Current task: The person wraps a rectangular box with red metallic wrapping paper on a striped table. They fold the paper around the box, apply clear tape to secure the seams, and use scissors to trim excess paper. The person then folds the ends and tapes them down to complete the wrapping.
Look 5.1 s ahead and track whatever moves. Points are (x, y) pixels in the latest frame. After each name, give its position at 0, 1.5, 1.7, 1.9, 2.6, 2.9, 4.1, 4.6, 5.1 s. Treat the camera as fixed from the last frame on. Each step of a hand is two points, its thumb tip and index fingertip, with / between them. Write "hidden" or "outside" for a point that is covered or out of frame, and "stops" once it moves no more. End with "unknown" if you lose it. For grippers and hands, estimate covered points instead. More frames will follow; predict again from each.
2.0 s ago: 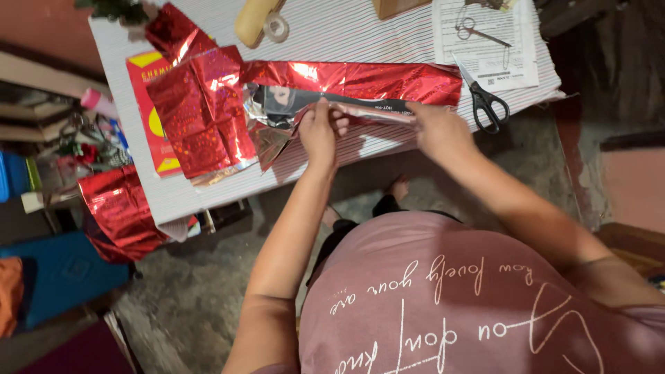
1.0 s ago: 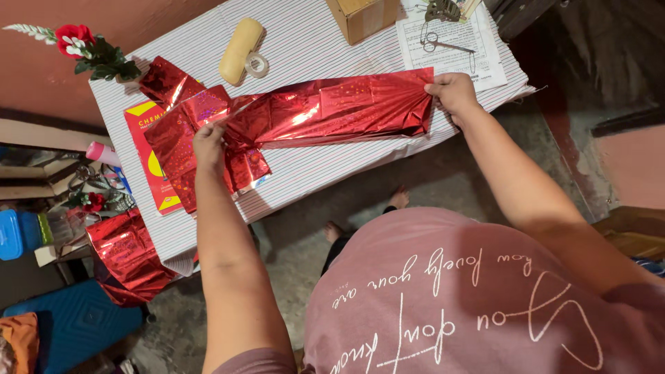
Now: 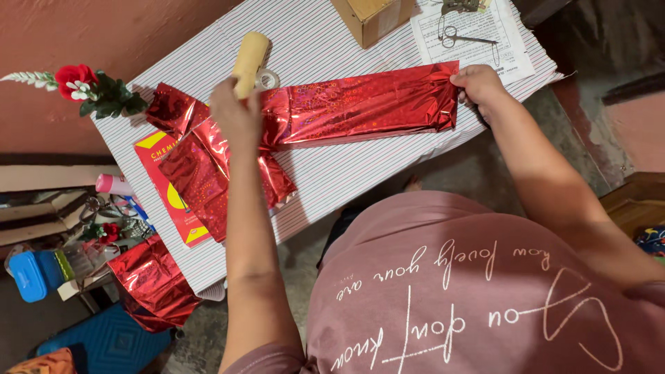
long red metallic wrapping paper: (351, 106) (346, 116) (346, 118) (345, 120) (338, 115) (333, 118) (340, 114) (344, 113) (347, 114)
left hand: (259, 93)/(238, 83) (334, 90)/(329, 94) (335, 91)/(331, 95) (335, 93)/(333, 96) (328, 150)/(312, 120) (236, 151)/(238, 155) (349, 159)/(325, 97) (344, 135)/(327, 87) (333, 93)/(332, 92)
right hand: (452, 78)/(455, 82) (370, 156)/(349, 93) (370, 150)/(348, 89) (369, 150)/(347, 88) (366, 143)/(344, 85) (368, 142)/(344, 82) stops

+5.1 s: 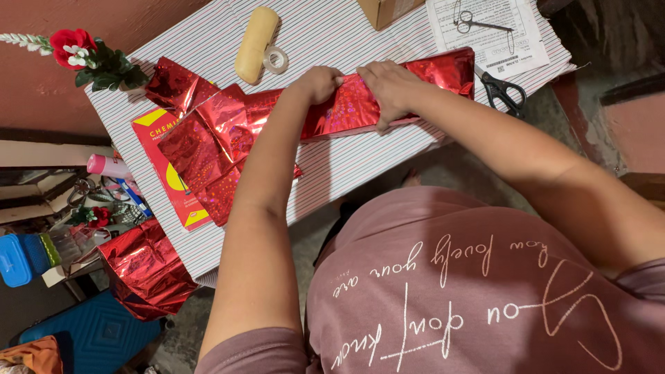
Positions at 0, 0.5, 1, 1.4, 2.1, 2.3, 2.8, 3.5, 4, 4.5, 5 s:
long red metallic wrapping paper: (356, 102) (358, 102) (358, 104) (362, 109) (362, 105) (362, 105) (371, 105) (383, 89) (378, 91) (375, 94) (373, 98)
left hand: (342, 80)/(341, 79) (339, 78)/(338, 81) (338, 81)/(337, 83) (338, 85)/(338, 76) (336, 85)/(337, 84) (335, 88)/(336, 87) (341, 96)/(343, 88) (349, 130)/(341, 91) stops
right hand: (382, 131)/(360, 66) (387, 103)/(375, 71) (393, 89)/(386, 71) (404, 97)/(407, 89) (415, 130)/(421, 133) (398, 121)/(392, 126) (401, 124)/(388, 112) (411, 123)/(418, 109) (389, 110)/(393, 103) (391, 112)/(396, 103) (389, 108)/(393, 98)

